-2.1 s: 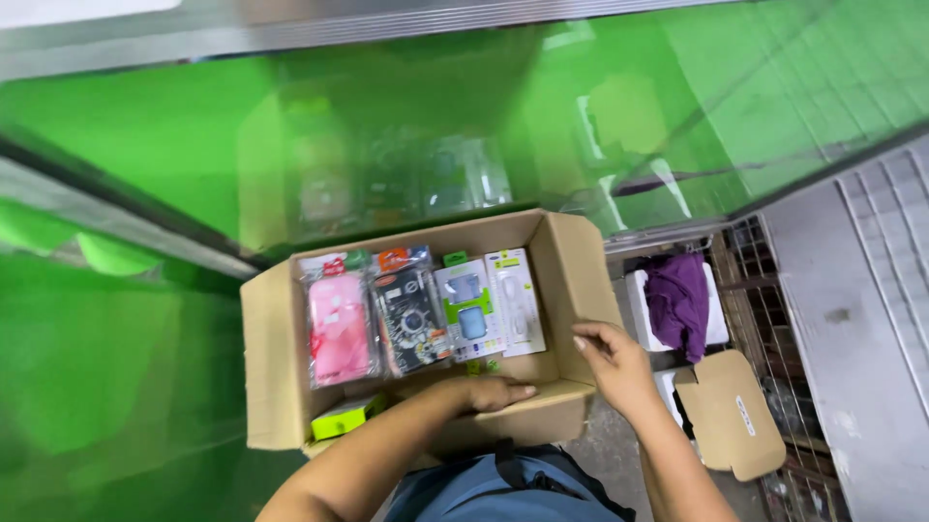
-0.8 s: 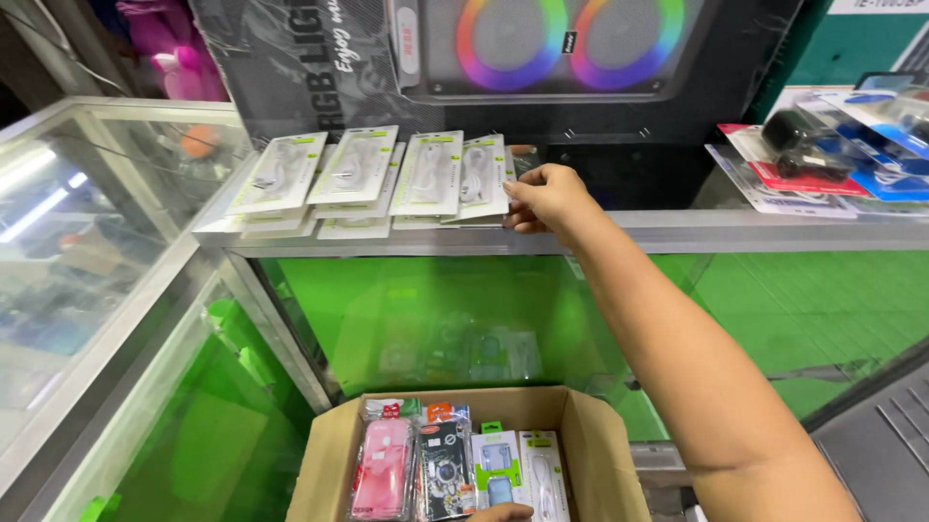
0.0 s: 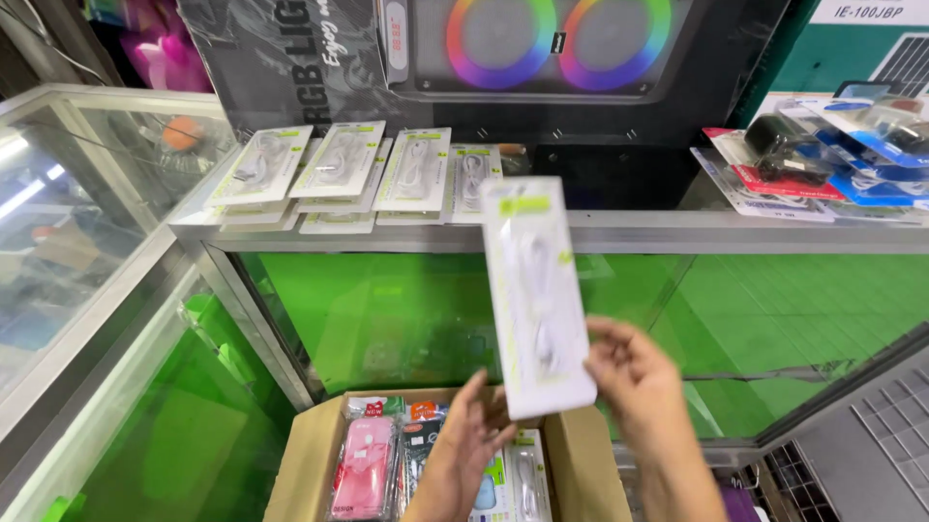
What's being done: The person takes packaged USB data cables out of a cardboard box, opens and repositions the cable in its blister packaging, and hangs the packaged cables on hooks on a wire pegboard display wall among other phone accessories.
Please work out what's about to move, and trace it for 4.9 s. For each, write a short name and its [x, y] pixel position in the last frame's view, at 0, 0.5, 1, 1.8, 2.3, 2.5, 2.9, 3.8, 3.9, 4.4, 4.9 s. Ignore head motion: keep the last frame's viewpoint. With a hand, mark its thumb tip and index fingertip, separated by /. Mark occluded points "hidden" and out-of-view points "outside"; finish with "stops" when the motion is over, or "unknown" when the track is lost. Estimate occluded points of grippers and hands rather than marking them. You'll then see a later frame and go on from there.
white and green cable package card: [536, 297] [499, 385] [554, 410] [461, 441] [443, 446] [438, 450] [460, 454] [443, 437] [456, 451] [450, 495] outside
coiled white USB cable: [539, 304] [515, 397] [575, 360] [540, 401] [496, 414] [495, 417] [516, 430] [536, 421] [538, 424] [483, 450] [484, 485]
clear plastic blister tray: [539, 304] [515, 397] [575, 364] [538, 398] [493, 410] [495, 413] [518, 425] [538, 417] [542, 419] [489, 439] [487, 486]
left hand: [473, 417]/[489, 381] [509, 424]/[514, 383] [560, 486]/[533, 417] [462, 453]/[462, 427] [446, 454]/[399, 393] [439, 460]/[408, 406] [462, 460]/[466, 442] [448, 446]/[441, 403] [450, 449]/[459, 426] [462, 480]/[461, 474] [452, 504]/[461, 509]
right hand: [589, 364]/[590, 327] [522, 442]/[534, 406] [574, 387]/[585, 355] [560, 402]/[539, 376] [511, 412]/[492, 391] [503, 417]/[492, 395] [493, 438]/[497, 401] [531, 400]/[525, 394] [535, 402]/[524, 396] [513, 419]/[524, 374] [526, 480]/[503, 448]

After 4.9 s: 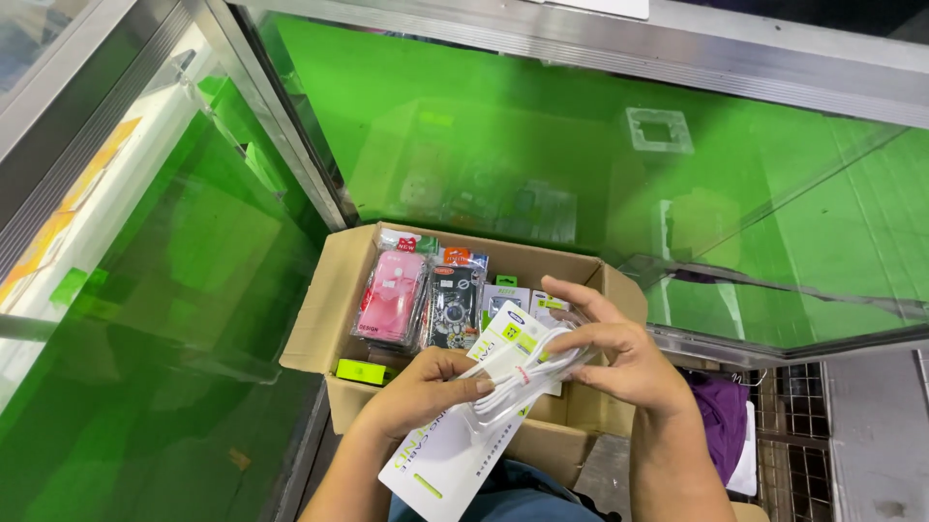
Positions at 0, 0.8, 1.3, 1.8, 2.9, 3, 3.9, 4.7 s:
white and green cable package card: [464, 415] [494, 354] [491, 356] [489, 349] [461, 304] [470, 263] [413, 254] [432, 284]
coiled white USB cable: [523, 376] [510, 361] [500, 349] [494, 341] [540, 319] [556, 304] [542, 347] [514, 346]
clear plastic blister tray: [525, 377] [519, 364] [512, 355] [503, 346] [537, 322] [552, 310] [539, 347] [508, 341]
left hand: [487, 391]/[495, 394] [488, 373]/[487, 333] [481, 368]/[483, 329] [475, 348]/[478, 324] [452, 326]/[483, 298] [453, 314]/[447, 306] [393, 265]/[421, 199] [414, 292]/[462, 243]
right hand: [573, 379]/[552, 347] [563, 377]/[566, 372] [549, 379]/[544, 361] [539, 376]/[521, 348] [560, 346]/[549, 323] [568, 330]/[558, 305] [569, 365]/[563, 333] [537, 364]/[538, 334]

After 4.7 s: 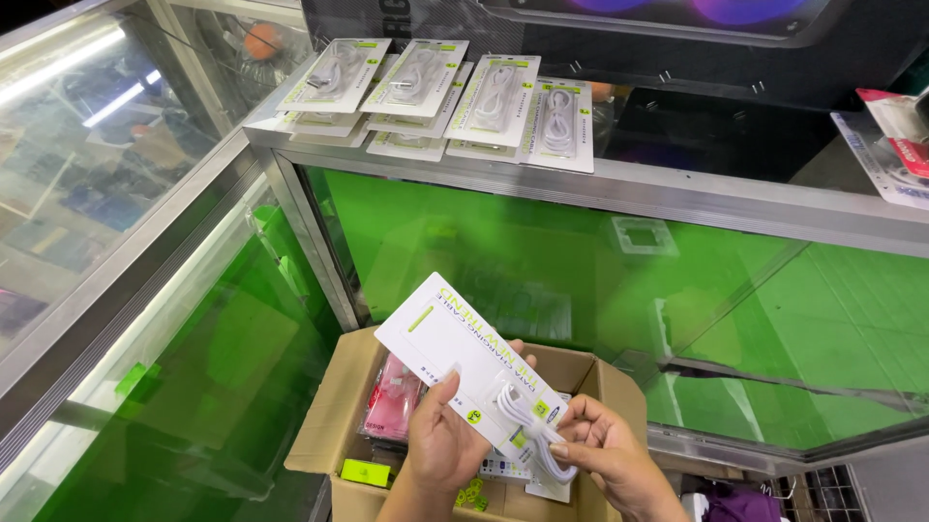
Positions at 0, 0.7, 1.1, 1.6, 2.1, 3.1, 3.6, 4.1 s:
white and green cable package card: [467, 365] [470, 375] [469, 375] [493, 385] [556, 411] [455, 420] [454, 412] [455, 403]
coiled white USB cable: [537, 432] [520, 413] [498, 399] [487, 387] [549, 416] [456, 436] [459, 427] [459, 419]
clear plastic blister tray: [531, 428] [510, 407] [492, 396] [487, 387] [544, 416] [456, 436] [459, 427] [459, 419]
black patterned phone case in plastic bag: [460, 389] [460, 389] [460, 389] [460, 389] [490, 402] [527, 418] [547, 444] [525, 445]
left hand: [453, 371]/[492, 333] [418, 363]/[482, 334] [413, 377]/[479, 340] [497, 393]/[505, 355] [449, 387]/[416, 328] [468, 476]/[454, 437] [470, 461]/[455, 425] [472, 453]/[459, 418]
right hand: [559, 450]/[559, 422] [572, 447]/[549, 387] [550, 431]/[544, 387] [535, 425]/[554, 398] [615, 418]/[620, 390] [537, 503]/[525, 490] [541, 443]/[575, 430] [514, 441]/[536, 423]

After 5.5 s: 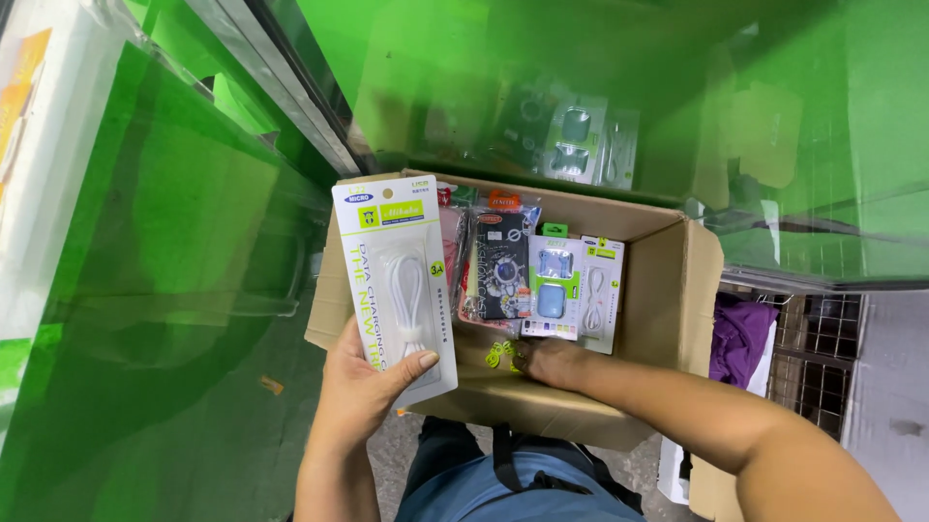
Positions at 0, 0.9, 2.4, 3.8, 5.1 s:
white and green cable package card: [396, 287] [400, 305] [668, 365] [655, 366] [693, 376]
coiled white USB cable: [409, 307] [408, 320] [662, 383] [654, 383] [681, 400]
clear plastic blister tray: [406, 307] [408, 320] [662, 383] [654, 383] [681, 400]
small neon green price sticker: hidden hidden hidden [753, 309] [794, 282]
left hand: [430, 355]/[406, 308] [428, 366]/[407, 317] [651, 433]/[643, 352] [632, 416]/[620, 340] [646, 439]/[636, 347]
right hand: [533, 366]/[520, 360] [516, 358]/[515, 353] [696, 317]/[680, 317] [784, 318]/[755, 293] [823, 281]/[793, 262]

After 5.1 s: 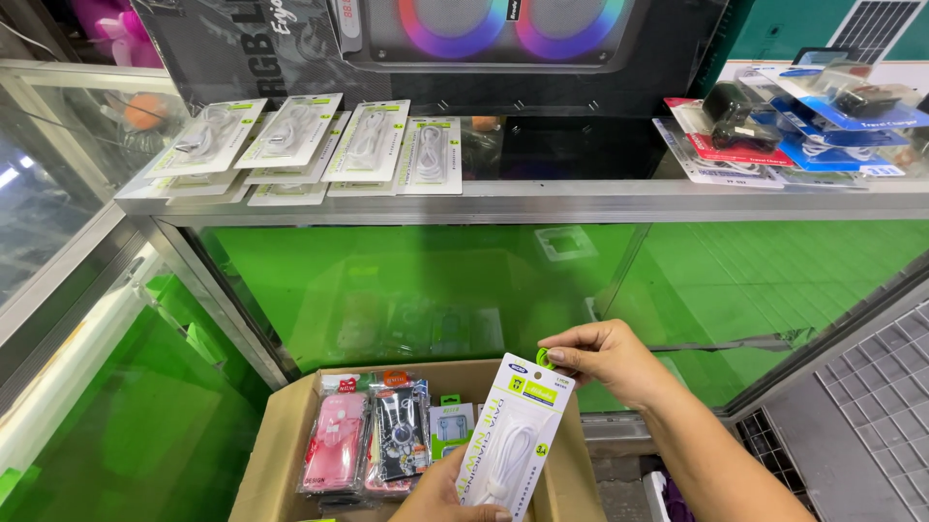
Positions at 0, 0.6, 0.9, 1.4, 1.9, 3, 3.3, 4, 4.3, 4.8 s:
white and green cable package card: [512, 438] [509, 438] [505, 437] [510, 445] [514, 443] [510, 443] [485, 439] stops
coiled white USB cable: [509, 460] [509, 456] [506, 451] [511, 450] [513, 450] [509, 450] [472, 444] stops
clear plastic blister tray: [509, 460] [509, 456] [506, 451] [511, 450] [513, 450] [509, 450] [472, 444] stops
white and green cable package card: [431, 155] [431, 155] [431, 155] [431, 155] [431, 155] [431, 155] [431, 155] [431, 155] [430, 140] [447, 145]
coiled white USB cable: [430, 154] [430, 154] [430, 154] [430, 154] [430, 154] [430, 154] [430, 154] [430, 154] [424, 135] [441, 140]
left hand: [504, 514]/[494, 443] [506, 508]/[498, 446] [507, 498]/[501, 437] [504, 461]/[490, 434] [503, 471]/[506, 467] [497, 430]/[498, 422] [442, 242]/[453, 234] [437, 197]/[452, 206] [421, 201]/[435, 204] [449, 222]/[436, 194]
right hand: [554, 351]/[543, 347] [541, 364]/[532, 355] [540, 374]/[530, 353] [523, 483]/[520, 456] [525, 491]/[525, 464] [496, 409]/[497, 406] [458, 201]/[477, 159] [462, 197]/[459, 179] [462, 187]/[469, 181] [418, 177]/[435, 169]

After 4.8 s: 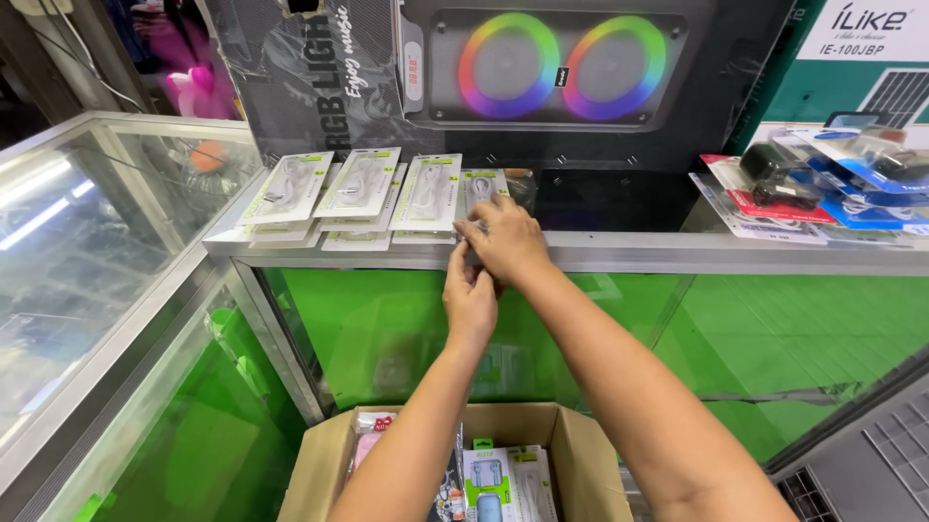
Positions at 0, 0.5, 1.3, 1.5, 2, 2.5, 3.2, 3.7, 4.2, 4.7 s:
white and green cable package card: [485, 196] [568, 226] [542, 409] [562, 399] [590, 401] [495, 386] [479, 374] [486, 369] [471, 380] [498, 380]
coiled white USB cable: [482, 193] [574, 228] [560, 380] [572, 378] [629, 359] [559, 389] [509, 400] [521, 402] [584, 395] [524, 414]
clear plastic blister tray: [482, 194] [574, 228] [560, 376] [572, 378] [629, 358] [556, 384] [510, 393] [513, 396] [479, 398] [501, 394]
left hand: [486, 266]/[474, 240] [526, 342]/[528, 327] [534, 415]/[559, 401] [566, 446]/[559, 395] [530, 490]/[548, 418] [501, 427]/[505, 399] [508, 422]/[499, 413] [517, 427]/[505, 412] [481, 412]/[484, 413] [506, 424]/[505, 411]
right hand: [459, 226]/[474, 218] [600, 257]/[611, 248] [544, 428]/[561, 397] [566, 414]/[583, 381] [628, 389]/[647, 368] [596, 407]/[569, 380] [522, 438]/[531, 418] [529, 423]/[542, 406] [590, 418]/[567, 404] [530, 440]/[537, 434]

